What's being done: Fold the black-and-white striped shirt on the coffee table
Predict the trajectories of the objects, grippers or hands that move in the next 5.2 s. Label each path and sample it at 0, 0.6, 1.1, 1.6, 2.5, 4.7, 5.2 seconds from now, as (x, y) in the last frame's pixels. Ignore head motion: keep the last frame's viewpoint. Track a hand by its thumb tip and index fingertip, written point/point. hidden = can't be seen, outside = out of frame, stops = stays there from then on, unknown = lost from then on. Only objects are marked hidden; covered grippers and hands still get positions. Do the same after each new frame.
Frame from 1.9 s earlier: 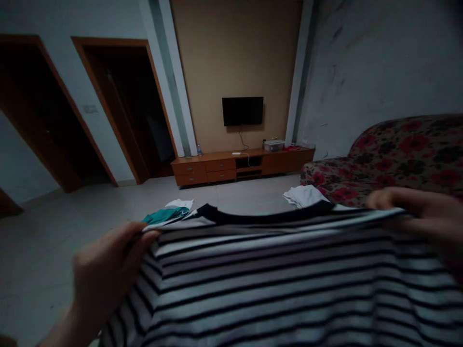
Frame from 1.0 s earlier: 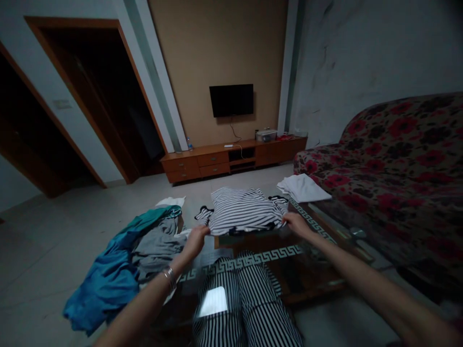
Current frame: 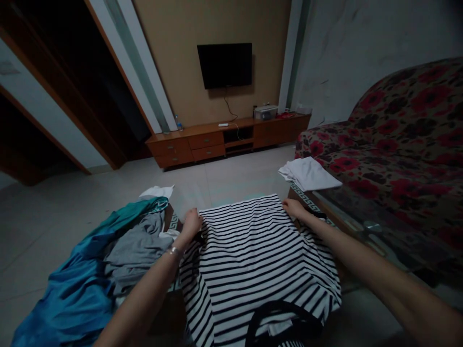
black-and-white striped shirt: (252, 260) (241, 232) (242, 231) (242, 231) (252, 233) (244, 262) (238, 288)
left hand: (201, 219)/(201, 214) (200, 193)/(200, 193) (222, 201)/(218, 195) (224, 211)/(221, 204) (229, 254)/(230, 240) (179, 211)/(173, 212) unknown
right hand: (284, 206)/(282, 207) (272, 176)/(273, 176) (245, 197)/(245, 191) (292, 199)/(292, 200) (290, 216)/(294, 217) (302, 193)/(306, 188) (428, 133)/(404, 134)

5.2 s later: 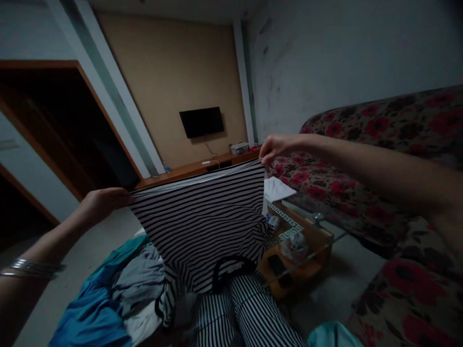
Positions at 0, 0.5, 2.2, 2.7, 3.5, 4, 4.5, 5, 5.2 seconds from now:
black-and-white striped shirt: (210, 229) (219, 218) (215, 245) (236, 252) (226, 242) (224, 235) stops
right hand: (261, 165)/(263, 164) (261, 136)/(266, 136) (292, 108)/(292, 104) (258, 190)/(258, 188) (242, 200)/(243, 200) (227, 202)/(226, 198) (236, 205)/(238, 201) (231, 231)/(229, 224) (242, 228)/(240, 223)

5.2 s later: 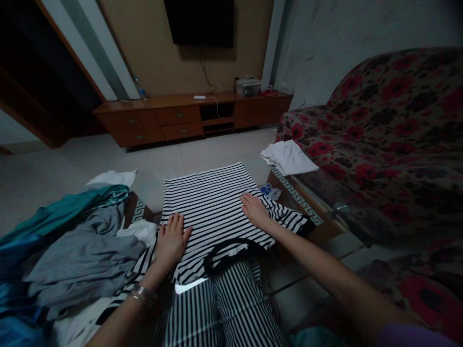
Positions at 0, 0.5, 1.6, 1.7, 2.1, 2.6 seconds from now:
black-and-white striped shirt: (216, 214) (217, 214) (221, 217) (218, 222) (218, 227) (218, 230)
left hand: (191, 229)/(184, 216) (246, 251)/(246, 234) (272, 277)/(278, 260) (256, 282)/(265, 263) (118, 333)/(130, 298) (34, 330)/(70, 308)
right hand: (241, 207)/(239, 199) (310, 220)/(312, 222) (314, 200)/(311, 195) (301, 204)/(295, 197) (234, 287)/(224, 285) (239, 277)/(234, 279)

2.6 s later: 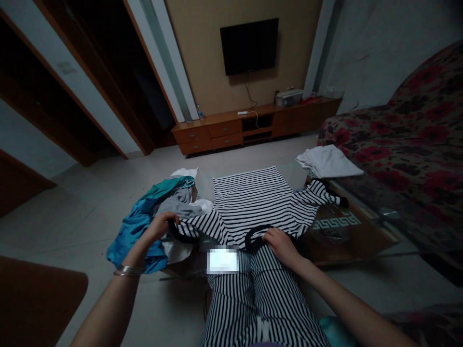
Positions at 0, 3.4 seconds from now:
black-and-white striped shirt: (255, 204) (280, 191)
left hand: (168, 227)/(178, 225) (259, 164)/(258, 165)
right hand: (267, 240)/(264, 242) (332, 168)/(329, 167)

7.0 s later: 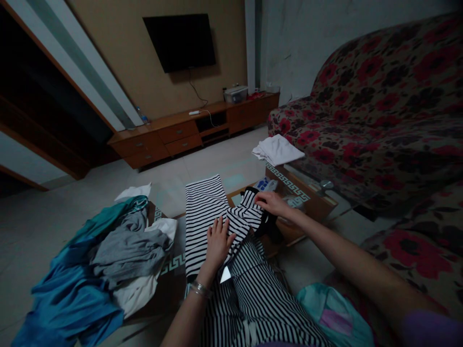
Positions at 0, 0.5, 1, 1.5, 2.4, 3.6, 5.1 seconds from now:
black-and-white striped shirt: (211, 220) (212, 220) (211, 220) (212, 219) (215, 218) (226, 223) (225, 227)
left hand: (233, 234)/(228, 221) (233, 236)/(228, 221) (232, 236)/(228, 222) (233, 236)/(230, 221) (236, 236)/(237, 228) (241, 206)/(244, 211) (245, 235)/(244, 222)
right hand: (260, 203)/(256, 205) (265, 222)/(263, 221) (261, 197)/(262, 199) unknown

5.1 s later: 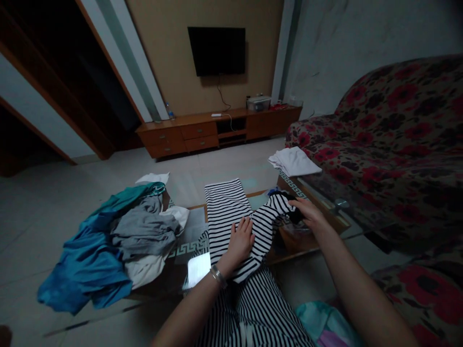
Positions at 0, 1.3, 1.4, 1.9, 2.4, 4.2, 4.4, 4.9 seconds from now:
black-and-white striped shirt: (235, 224) (232, 236) (232, 237) (233, 234) (231, 224) (232, 242) (234, 245) (236, 247)
left hand: (254, 235)/(254, 223) (266, 270)/(264, 264) (266, 277)/(266, 270) (208, 198)/(206, 195) (209, 184)/(207, 184) (220, 261)/(228, 251) (216, 271)/(223, 266) (238, 233)/(239, 218)
right hand: (288, 202)/(285, 201) (229, 222)/(223, 217) (227, 225)/(221, 218) (238, 190)/(238, 189) unknown

